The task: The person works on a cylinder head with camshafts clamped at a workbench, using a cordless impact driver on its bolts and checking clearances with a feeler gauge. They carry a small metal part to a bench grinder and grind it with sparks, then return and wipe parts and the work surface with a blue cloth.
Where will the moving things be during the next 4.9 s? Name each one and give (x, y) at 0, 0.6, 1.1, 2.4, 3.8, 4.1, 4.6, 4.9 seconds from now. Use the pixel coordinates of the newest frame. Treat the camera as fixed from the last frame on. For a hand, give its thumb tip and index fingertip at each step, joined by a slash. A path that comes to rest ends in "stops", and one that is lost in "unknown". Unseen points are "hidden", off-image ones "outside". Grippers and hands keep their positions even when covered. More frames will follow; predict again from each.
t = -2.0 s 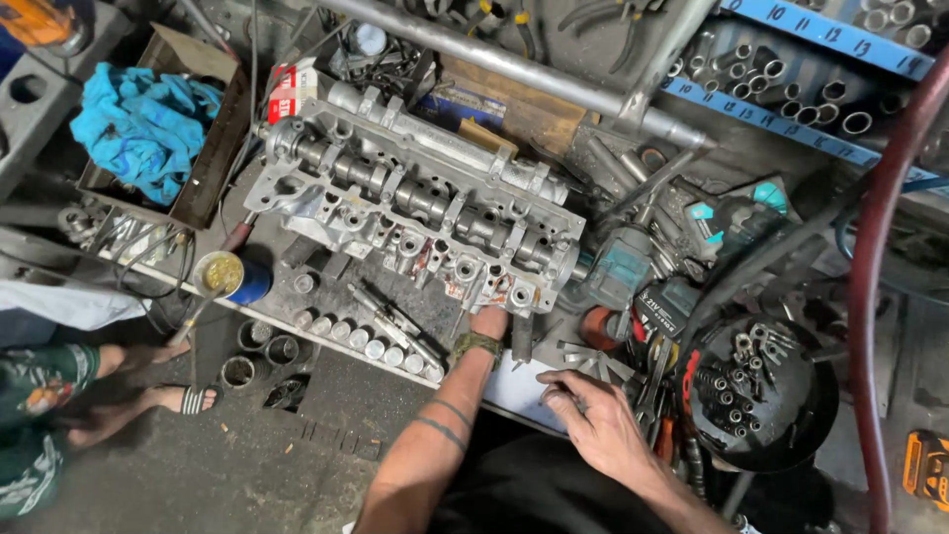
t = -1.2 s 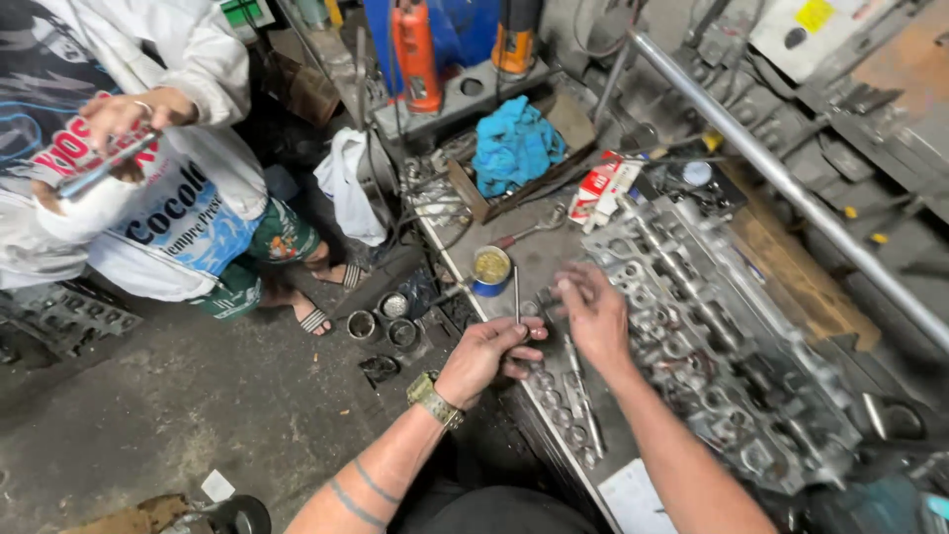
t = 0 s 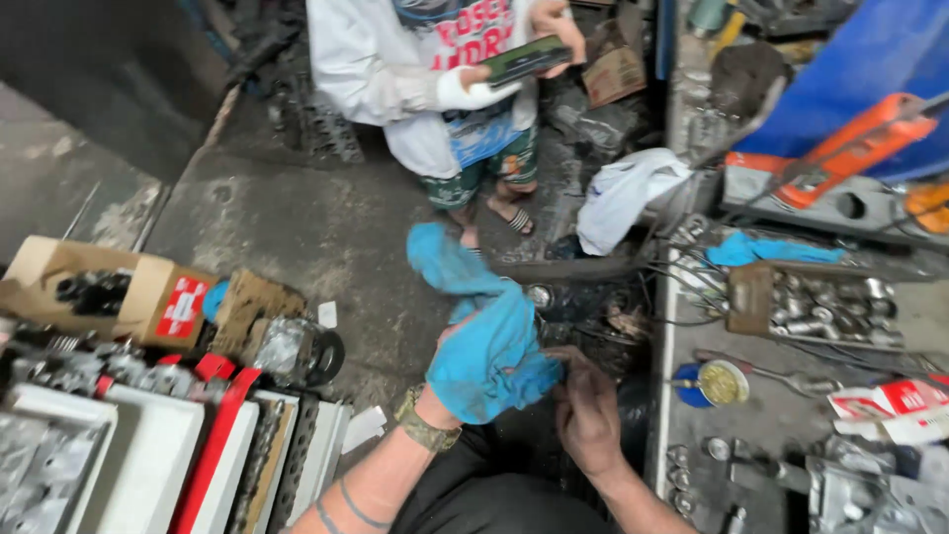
steel engine valve: hidden (309, 338) (303, 306) (16, 337) hidden hidden outside outside
blue cloth: (482, 338) (297, 385) (263, 323) outside outside outside outside outside
left hand: (525, 349)/(515, 306) (280, 383)/(272, 316) (202, 306)/(223, 281) outside outside/(2, 259) outside outside outside
right hand: (583, 371)/(540, 351) (335, 337)/(332, 333) (330, 303)/(331, 292) (74, 287)/(77, 285) outside outside/(26, 248) outside outside

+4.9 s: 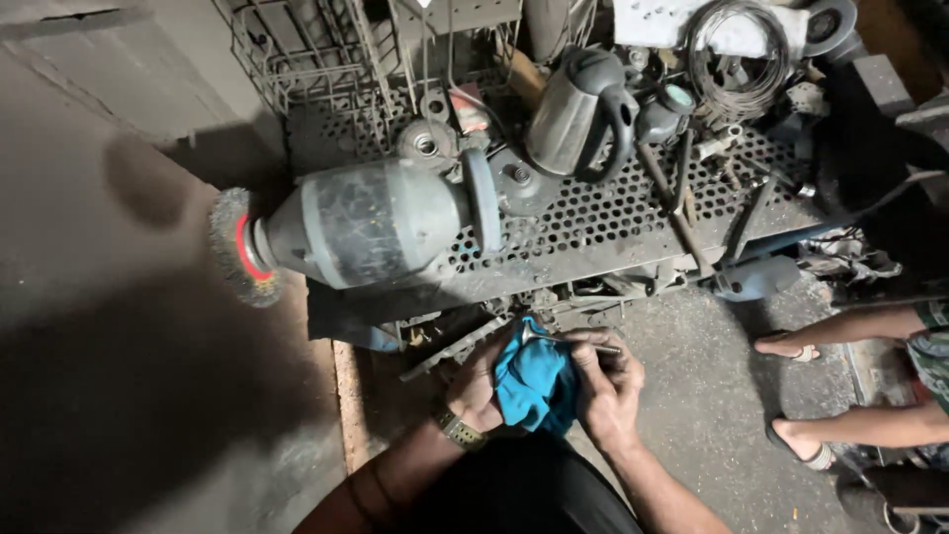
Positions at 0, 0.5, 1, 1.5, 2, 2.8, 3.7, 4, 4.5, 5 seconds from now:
steel engine valve: (568, 341) (645, 195) (563, 258) (496, 309) (491, 287) (485, 280) (495, 288) (497, 291) stops
blue cloth: (534, 381) (618, 235) (614, 190) (579, 165) stops
left hand: (509, 329)/(536, 328) (600, 219)/(612, 186) (453, 281)/(460, 282) (477, 289)/(472, 286) (492, 265)/(489, 263) (485, 258)/(480, 259) (497, 268)/(491, 266) (500, 270)/(494, 268) (502, 271)/(496, 270) (506, 276)/(497, 273)
right hand: (574, 350)/(567, 345) (693, 171)/(645, 184) (640, 210)/(652, 215) (495, 312)/(481, 309) (494, 284)/(483, 280) (485, 276)/(478, 278) (495, 291)/(490, 285) (501, 296)/(494, 285) (497, 294)/(494, 286) (503, 297)/(501, 290)

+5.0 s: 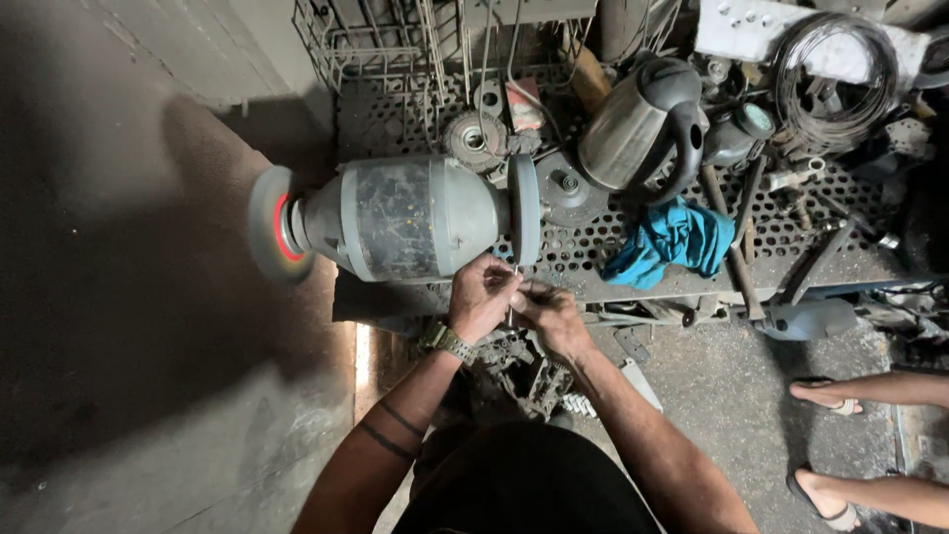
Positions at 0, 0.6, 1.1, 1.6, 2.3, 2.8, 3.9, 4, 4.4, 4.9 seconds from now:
left hand: (518, 279)/(508, 276) (511, 280)/(505, 277) (515, 284)/(509, 284) (515, 284)/(507, 282) (511, 287)/(503, 284) (511, 286)/(504, 284) (518, 300)/(512, 297) (524, 305)/(519, 299) (522, 294)/(518, 287) (516, 288)/(511, 286)
right hand: (513, 301)/(511, 293) (509, 298)/(502, 294) (512, 303)/(507, 296) (511, 304)/(508, 300) (510, 305)/(500, 299) (509, 305)/(503, 301) (509, 325)/(519, 316) (515, 322)/(526, 315) (520, 298)/(531, 299) (516, 296)/(525, 299)

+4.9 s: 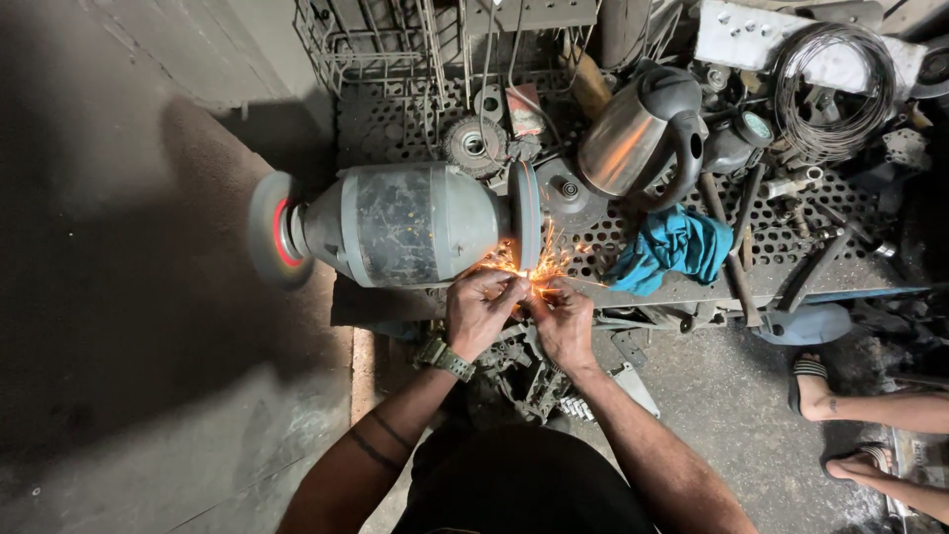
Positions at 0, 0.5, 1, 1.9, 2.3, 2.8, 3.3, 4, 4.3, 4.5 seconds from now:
steel engine valve: (526, 283) (555, 285) (671, 350) outside outside outside outside hidden outside outside
blue cloth: (670, 249) (670, 249) (694, 190) outside outside outside outside hidden outside outside
left hand: (522, 283)/(518, 281) (547, 288)/(543, 282) (632, 202)/(681, 154) outside outside outside outside outside outside outside
right hand: (522, 292)/(530, 295) (552, 294)/(546, 291) (682, 358)/(678, 345) outside outside outside outside unknown

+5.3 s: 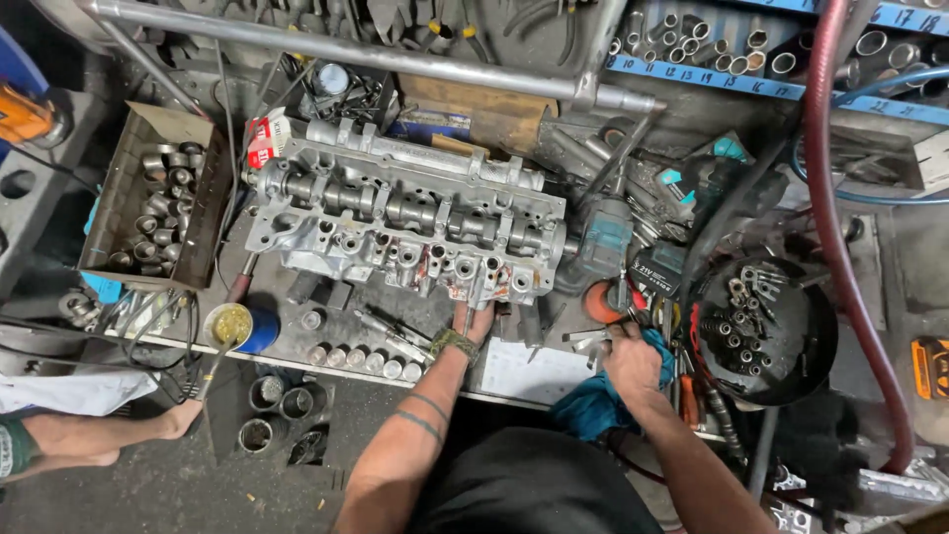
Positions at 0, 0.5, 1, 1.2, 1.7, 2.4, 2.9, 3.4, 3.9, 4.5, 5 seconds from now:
fanned steel feeler gauge: (592, 343) (573, 365) (578, 343) (598, 325) (584, 227) (560, 215) (557, 207) (560, 216) (546, 191) (552, 206) (550, 192)
left hand: (494, 289)/(491, 273) (490, 287)/(488, 270) (485, 282)/(485, 270) (473, 273)/(478, 264) (476, 275)/(479, 264) (471, 270)/(479, 267) (471, 276)/(478, 276) (453, 290)/(474, 282) (433, 297)/(476, 277) (468, 307)/(480, 297) (476, 313)/(471, 318)
right hand: (604, 347)/(615, 330) (592, 360)/(587, 348) (584, 357)/(576, 338) (593, 334)/(598, 317) (592, 230)/(588, 231) (568, 217)/(565, 214) (573, 205)/(561, 196) (571, 214)/(562, 198) (549, 201)/(548, 176) (555, 213)/(552, 192) (548, 189)/(547, 191)

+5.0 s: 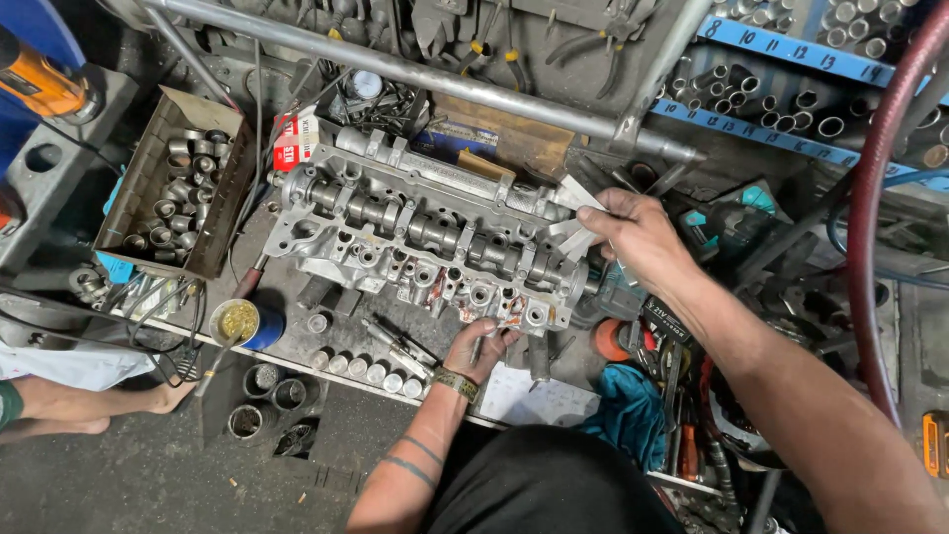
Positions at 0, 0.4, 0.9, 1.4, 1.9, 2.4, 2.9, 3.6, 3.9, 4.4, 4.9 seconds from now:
fanned steel feeler gauge: (581, 217) (578, 209) (535, 229) (579, 171) (577, 177) (555, 186) (540, 220) (577, 177) (563, 188) (527, 221) (553, 181)
left hand: (491, 327)/(485, 331) (491, 323)/(493, 318) (493, 325)/(505, 308) (495, 324)/(501, 317) (494, 323)/(496, 321) (492, 326)/(496, 324) (495, 324)/(501, 316) (495, 321)/(498, 321) (495, 322)/(496, 322) (498, 323)/(506, 311) (497, 327)/(490, 333)
right hand: (580, 214)/(578, 216) (576, 219)/(571, 214) (544, 242)/(545, 229) (587, 199)/(574, 182) (572, 206)/(576, 178) (557, 206)/(563, 187) (550, 239)/(555, 207) (573, 202)/(572, 165) (566, 207)/(572, 183) (534, 233)/(547, 220) (560, 196)/(572, 187)

